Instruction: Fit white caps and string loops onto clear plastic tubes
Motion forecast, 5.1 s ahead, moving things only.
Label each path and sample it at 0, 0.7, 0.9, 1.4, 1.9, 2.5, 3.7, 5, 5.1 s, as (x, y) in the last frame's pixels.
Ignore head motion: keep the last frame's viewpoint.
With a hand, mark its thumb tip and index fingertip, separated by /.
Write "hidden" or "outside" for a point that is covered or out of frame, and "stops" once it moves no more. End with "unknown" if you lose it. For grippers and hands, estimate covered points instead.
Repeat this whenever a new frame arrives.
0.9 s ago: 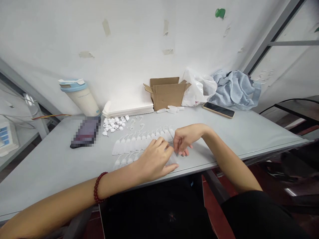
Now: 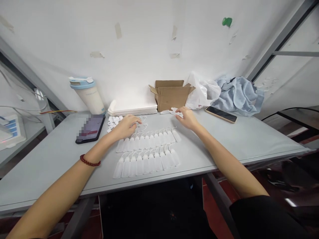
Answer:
clear plastic tube: (178, 114) (175, 114) (174, 114) (166, 119) (160, 126) (160, 127) (157, 128) (165, 130) (166, 132)
white cap with string loop: hidden (144, 126) (145, 125) (146, 123) (150, 127) (151, 127) (152, 126) (163, 120) (165, 124)
left hand: (135, 126)/(141, 125) (137, 130)/(148, 129) (138, 129)/(147, 127) (149, 125)/(146, 123) (151, 127)/(150, 124) (151, 127)/(149, 125) (155, 130)/(155, 128) (167, 132)/(167, 124) (170, 135)/(169, 127)
right hand: (176, 115)/(174, 114) (173, 118)/(172, 112) (176, 115)/(173, 112) (165, 121)/(167, 117) (159, 129)/(157, 124) (157, 131)/(155, 126) (155, 133)/(155, 126) (160, 124)/(166, 124) (164, 128)/(168, 127)

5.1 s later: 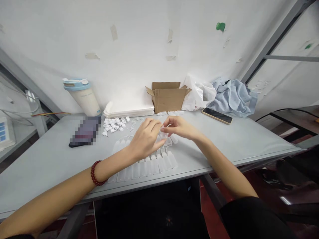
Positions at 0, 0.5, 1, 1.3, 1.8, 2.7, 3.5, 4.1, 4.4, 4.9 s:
clear plastic tube: (163, 134) (180, 158) (181, 162) (180, 163) (178, 160) (179, 158) stops
white cap with string loop: (162, 126) (176, 150) hidden hidden hidden (175, 151) stops
clear plastic tube: hidden hidden hidden hidden (175, 114) (175, 114) (170, 116) (171, 118) (169, 119) (162, 118)
left hand: (167, 137)/(166, 129) (183, 166)/(180, 155) (184, 171)/(181, 159) (183, 171)/(179, 160) (180, 167)/(176, 156) (133, 130)/(133, 130) (128, 117)/(129, 118) (129, 121)/(131, 125) (129, 118)/(131, 119) (128, 120)/(130, 122)
right hand: (161, 130)/(165, 129) (181, 152)/(182, 155) (182, 155)/(181, 157) (183, 156)/(182, 158) (183, 157)/(181, 157) (177, 116)/(173, 113) (173, 119)/(171, 120) (170, 118)/(170, 118) (168, 118)/(170, 118) (166, 119)/(168, 120)

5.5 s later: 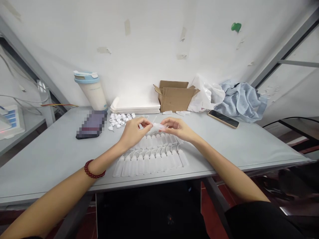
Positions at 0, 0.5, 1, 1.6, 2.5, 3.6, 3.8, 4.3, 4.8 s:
clear plastic tube: (159, 126) (159, 127) (159, 127) (158, 131) (160, 133) (164, 132) (167, 132) (191, 152) (190, 158)
white cap with string loop: (152, 124) (152, 125) (154, 124) (158, 124) (159, 124) (165, 123) (168, 124) (189, 145) (187, 148)
left hand: (152, 125)/(151, 127) (152, 127)/(154, 128) (154, 127)/(155, 127) (155, 128)/(161, 124) (155, 130)/(162, 126) (165, 136)/(168, 124) (169, 138)/(172, 127) (193, 161)/(189, 149) (192, 166)/(184, 155)
right hand: (161, 130)/(160, 126) (162, 131)/(161, 128) (160, 132)/(161, 128) (159, 134)/(158, 127) (159, 133)/(156, 124) (164, 131)/(159, 128) (169, 132)/(164, 131) (194, 149)/(193, 149) (193, 155)/(190, 154)

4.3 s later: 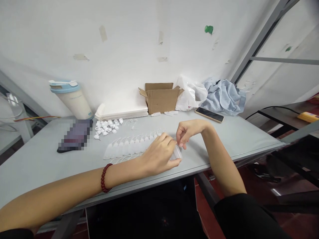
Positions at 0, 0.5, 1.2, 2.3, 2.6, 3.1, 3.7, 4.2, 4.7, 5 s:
white cap with string loop: (176, 145) (175, 147) (173, 151) stops
clear plastic tube: (174, 113) (174, 113) (169, 114) (165, 118) (155, 123) (149, 129) (147, 130) (147, 132) (156, 124) (160, 123)
white cap with string loop: hidden hidden (121, 121) (129, 123) (137, 124) (141, 126) (142, 128) (144, 129) (155, 118) (159, 114)
left hand: (181, 160)/(177, 149) (181, 165)/(173, 155) (122, 123)/(125, 125) (129, 125)/(130, 124) (136, 125)/(134, 122) (137, 126)/(137, 124) (142, 128)/(142, 130) (145, 132)/(146, 134) (156, 130)/(157, 121) (163, 127)/(163, 120)
right hand: (180, 148)/(181, 148) (180, 154)/(179, 153) (168, 115)/(166, 113) (165, 118)/(166, 117) (154, 125)/(154, 119) (147, 131)/(147, 126) (147, 133)/(145, 129) (145, 136)/(143, 128) (153, 123)/(156, 120) (160, 119)/(162, 117)

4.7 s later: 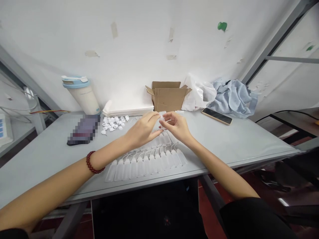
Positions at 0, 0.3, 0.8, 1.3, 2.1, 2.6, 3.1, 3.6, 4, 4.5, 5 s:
clear plastic tube: (162, 122) (166, 122) (176, 134) (174, 136) (176, 137) (176, 137) (176, 137) hidden hidden hidden hidden
white cap with string loop: (161, 116) (165, 113) hidden hidden (173, 132) (173, 132) (173, 132) hidden hidden hidden hidden
clear plastic tube: (160, 114) (160, 114) (160, 114) (160, 114) (160, 114) (178, 113) (176, 115) (153, 127) (149, 131) (149, 132) (146, 132)
white cap with string loop: hidden hidden hidden hidden hidden (142, 115) (145, 116) (146, 127) (147, 129) stops
left hand: (162, 129)/(164, 119) (169, 126)/(170, 119) (180, 137)/(176, 133) (178, 141)/(175, 136) (143, 119)/(144, 121) (139, 118)/(140, 123) (144, 117)/(144, 119) (146, 125)/(145, 125) (148, 128)/(147, 128) (149, 129)/(149, 129) (151, 130)/(152, 128)
right hand: (160, 121)/(162, 118) (166, 118)/(168, 116) (176, 132)/(179, 134) (176, 135)/(179, 137) (182, 115)/(177, 111) (183, 116)/(178, 111) (180, 116)/(178, 114) (154, 131)/(152, 124) (153, 134)/(149, 126) stops

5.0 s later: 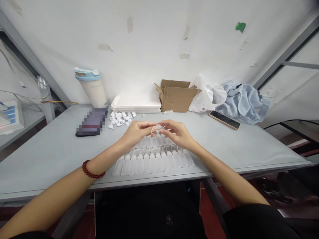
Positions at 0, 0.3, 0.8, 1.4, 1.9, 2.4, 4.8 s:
clear plastic tube: (160, 129) (159, 130) (160, 130) (170, 126) (184, 127) (197, 158) (195, 159)
white cap with string loop: (156, 127) (155, 128) (156, 127) (169, 120) (180, 118) hidden (190, 152)
left hand: (160, 128)/(161, 126) (160, 128)/(161, 132) (161, 128)/(159, 132) (166, 129)/(169, 123) (184, 132)/(186, 123) (201, 168)/(195, 155) unknown
right hand: (160, 131)/(157, 126) (160, 132)/(157, 125) (159, 132)/(156, 128) (168, 121)/(164, 123) (183, 121)/(179, 127) (197, 136)/(197, 140) (172, 113)/(165, 112)

